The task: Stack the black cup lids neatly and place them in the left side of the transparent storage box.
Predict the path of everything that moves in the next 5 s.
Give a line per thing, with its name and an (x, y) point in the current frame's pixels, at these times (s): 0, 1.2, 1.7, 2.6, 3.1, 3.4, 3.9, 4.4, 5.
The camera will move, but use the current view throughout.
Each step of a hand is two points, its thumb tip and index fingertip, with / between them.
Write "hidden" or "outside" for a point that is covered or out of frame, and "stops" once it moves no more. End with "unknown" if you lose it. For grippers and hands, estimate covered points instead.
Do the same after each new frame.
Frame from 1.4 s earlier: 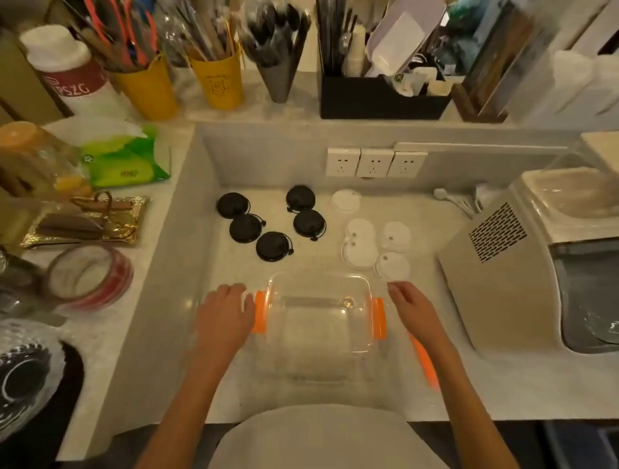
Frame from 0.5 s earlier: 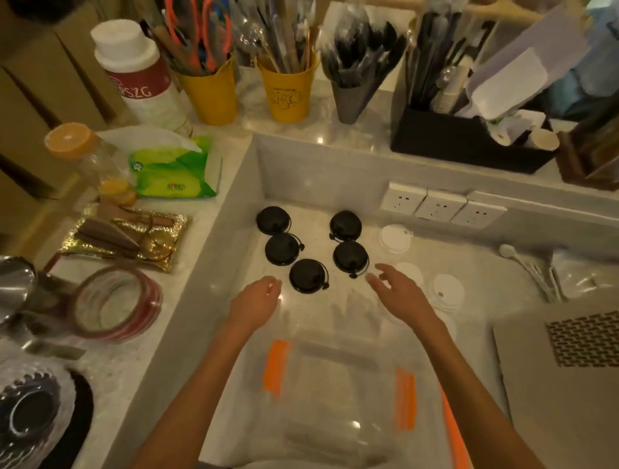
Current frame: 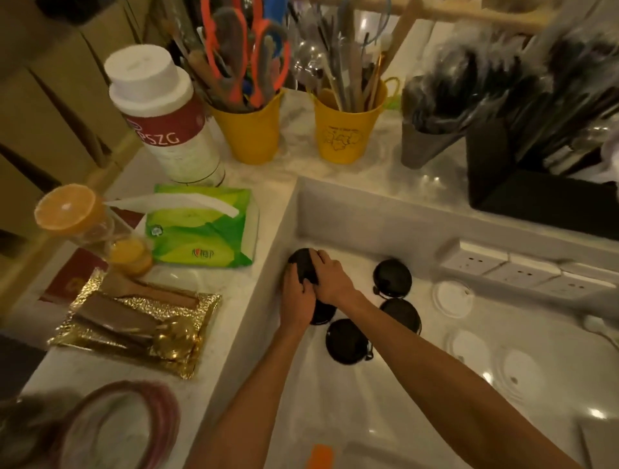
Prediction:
black cup lid stack: (304, 265) (305, 345) (276, 364) (331, 434) (357, 465) (356, 455) (357, 460) (330, 428) (299, 397)
black cup lid: (322, 311) hidden (303, 321) (350, 384) hidden hidden hidden hidden hidden
left hand: (305, 280)/(293, 262) (291, 318)/(316, 314) (266, 338)/(282, 334) (325, 396)/(351, 383) (346, 413)/(365, 390) (329, 399)/(368, 395) (319, 401)/(368, 398) (327, 388)/(346, 391) (292, 362)/(312, 362)
right hand: (306, 281)/(312, 250) (302, 362)/(310, 311) (303, 348)/(293, 299) (359, 404)/(366, 375) (368, 463)/(358, 439) outside/(355, 411) outside/(355, 407) (386, 361)/(397, 324) (351, 364)/(353, 317)

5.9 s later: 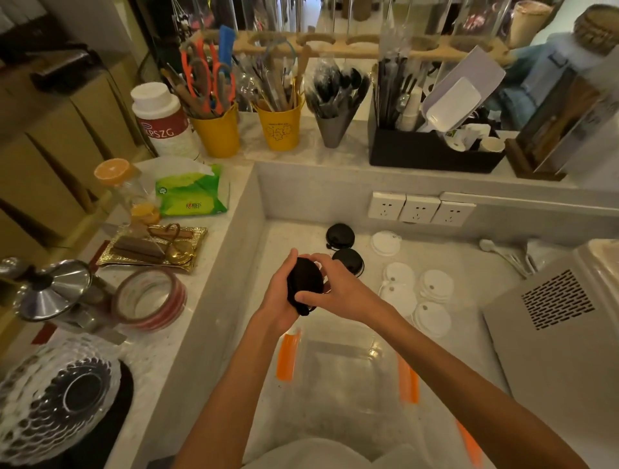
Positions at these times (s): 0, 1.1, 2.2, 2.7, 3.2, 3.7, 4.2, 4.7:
black cup lid stack: (304, 285) (300, 284) (295, 277) (286, 271) (281, 274) (311, 274) (317, 293) (319, 296)
black cup lid: (348, 261) (321, 261) (298, 272) hidden hidden hidden hidden hidden
black cup lid: (339, 236) (339, 236) (339, 236) (335, 235) (334, 247) (318, 271) hidden hidden
left hand: (299, 252)/(318, 264) (289, 253)/(308, 260) (281, 240)/(311, 253) (281, 243)/(291, 255) (277, 247)/(286, 255) (288, 236)/(321, 250) (292, 246)/(330, 261) (319, 266)/(326, 260)
right hand: (295, 296)/(303, 257) (315, 266)/(321, 243) (282, 280)/(280, 250) (333, 222)/(340, 222) (325, 242)/(341, 231) (317, 279)/(313, 240) (317, 304)/(311, 259) (350, 283)/(343, 254)

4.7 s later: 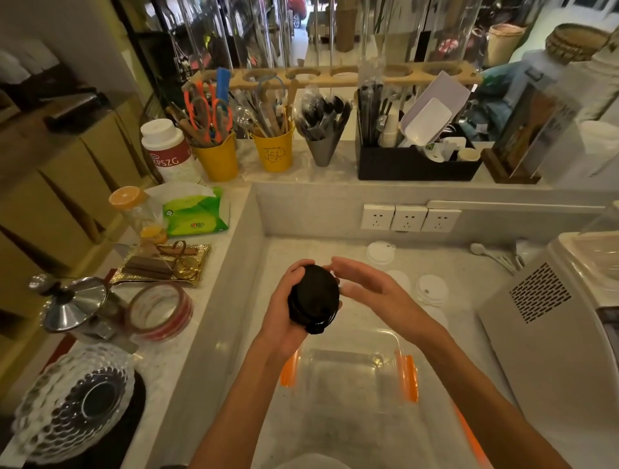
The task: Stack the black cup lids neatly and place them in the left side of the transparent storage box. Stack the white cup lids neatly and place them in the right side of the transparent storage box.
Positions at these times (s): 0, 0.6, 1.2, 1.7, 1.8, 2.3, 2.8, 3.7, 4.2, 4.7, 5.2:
black cup lid stack: (313, 298) (344, 314) (337, 344) (321, 372) (318, 372) (319, 375) (321, 378) stops
left hand: (311, 269)/(319, 266) (336, 301)/(340, 298) (330, 309)/(337, 333) (300, 333)/(311, 320) (302, 339)/(310, 320) (306, 342)/(310, 321) (307, 342)/(308, 320) (305, 342)/(309, 320) (305, 341)/(308, 318) (305, 338)/(308, 320) (359, 292)/(358, 288)
right hand: (340, 284)/(333, 258) (350, 308)/(348, 295) (321, 366)/(338, 317) (309, 384)/(331, 350) (307, 384)/(330, 350) (308, 386)/(330, 351) (323, 394)/(321, 354) (322, 392)/(324, 354) (366, 346)/(362, 334) (402, 355)/(397, 350) (415, 311)/(425, 301)

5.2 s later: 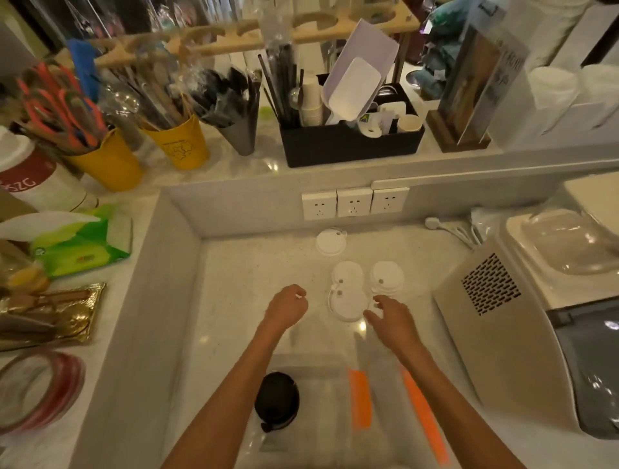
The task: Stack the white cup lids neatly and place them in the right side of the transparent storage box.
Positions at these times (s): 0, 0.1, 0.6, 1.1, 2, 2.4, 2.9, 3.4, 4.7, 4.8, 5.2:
white cup lid stack: (348, 302) (348, 302) (335, 298) (291, 288) (291, 287) (303, 286) (296, 294) (300, 295) (307, 298) (306, 295) (287, 292)
white cup lid: (347, 275) (347, 275) (347, 275) (333, 276) (295, 281) (307, 281) hidden hidden hidden hidden hidden
white cup lid: (381, 304) (381, 304) (381, 304) (381, 304) hidden hidden (378, 305) (331, 284) (311, 291) (310, 288) hidden
left hand: (302, 301)/(303, 294) (317, 295)/(319, 297) (313, 281)/(320, 295) (284, 277)/(296, 268) (277, 258)/(302, 260) (292, 256)/(313, 257) (298, 273)/(302, 272) (296, 261)/(317, 270) (300, 263)/(325, 276) (299, 263)/(324, 275) (277, 268)/(293, 274)
right hand: (365, 312)/(377, 297) (344, 312)/(363, 285) (330, 316)/(337, 272) (330, 275)/(338, 241) (305, 299)/(280, 260) (306, 302)/(294, 259) (365, 312)/(387, 295) (331, 308)/(327, 260) (299, 307)/(300, 266) (302, 291)/(302, 261) (336, 249)/(317, 231)

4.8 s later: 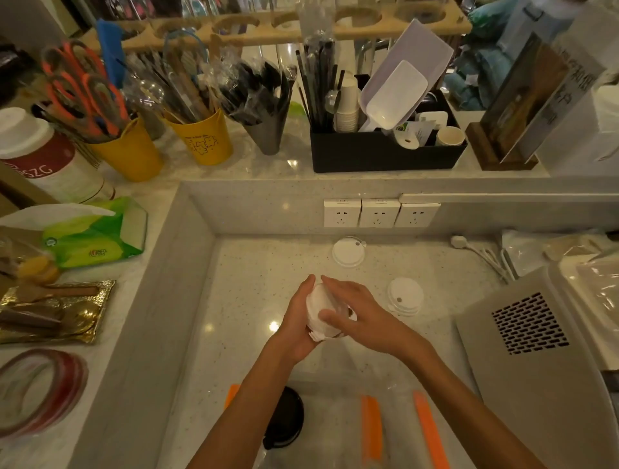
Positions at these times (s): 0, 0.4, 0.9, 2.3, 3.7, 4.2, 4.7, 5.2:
white cup lid stack: (323, 312) (301, 304) (292, 299) (315, 311) (312, 347) (304, 369) (287, 414) (307, 436)
white cup lid: (349, 251) (349, 251) (334, 254) hidden hidden hidden hidden hidden
white cup lid: (405, 295) (405, 295) (405, 295) (404, 289) (319, 357) hidden hidden hidden
left hand: (317, 277)/(342, 292) (293, 279)/(309, 286) (282, 276)/(297, 282) (309, 282)/(322, 291) (292, 295)/(329, 310) (290, 323)/(321, 332) (288, 366)/(304, 358) (293, 419)/(301, 396)
right hand: (321, 311)/(322, 276) (355, 261)/(336, 239) (326, 272)/(338, 242) (392, 298)/(412, 277) (302, 359)/(309, 307) (337, 344)/(322, 323) (262, 455)/(277, 362) (293, 453)/(317, 389)

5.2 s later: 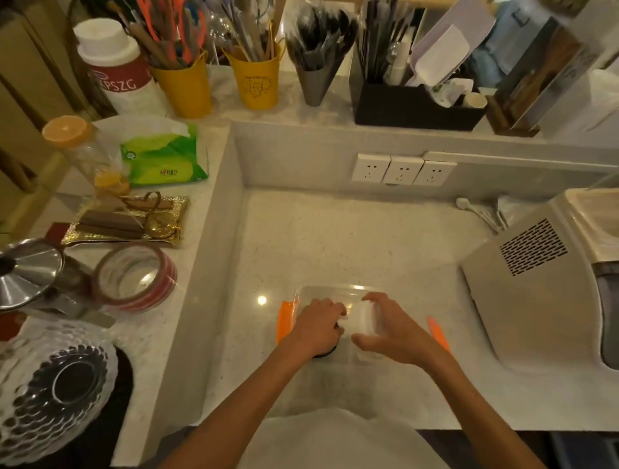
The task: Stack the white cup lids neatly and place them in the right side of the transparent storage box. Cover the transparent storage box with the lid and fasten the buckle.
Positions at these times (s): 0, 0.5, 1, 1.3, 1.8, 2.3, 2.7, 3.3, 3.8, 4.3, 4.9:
transparent storage box with orange buckles: (346, 327) (346, 327) (346, 327) (346, 327) (346, 327) (346, 327) (346, 327) (346, 327) (341, 324) (341, 319) (333, 318)
black cup lid stack: (326, 348) (327, 329) (327, 328) (327, 327) (328, 326) (330, 323) (331, 324) (336, 322) (336, 322) (336, 322) hidden
white cup lid stack: (366, 324) (354, 335) (352, 334) (351, 334) (349, 333) (349, 334) (349, 334) (358, 335) stops
left hand: (340, 325)/(343, 311) (324, 328)/(327, 312) (320, 332)/(326, 314) (320, 334)/(324, 316) (321, 331)/(324, 316) (325, 325)/(325, 310) (324, 334)/(327, 311) (327, 323)/(333, 308) (296, 328)/(303, 302) (300, 320)/(304, 293) (431, 311)/(421, 303)
right hand: (352, 339)/(364, 298) (346, 351)/(353, 316) (346, 351)/(355, 315) (348, 348)/(355, 314) (345, 349)/(352, 314) (336, 345)/(355, 314) (347, 350)/(357, 312) (384, 318)/(379, 308) (402, 328)/(398, 311) (406, 323)/(403, 306) (478, 408)/(487, 414)

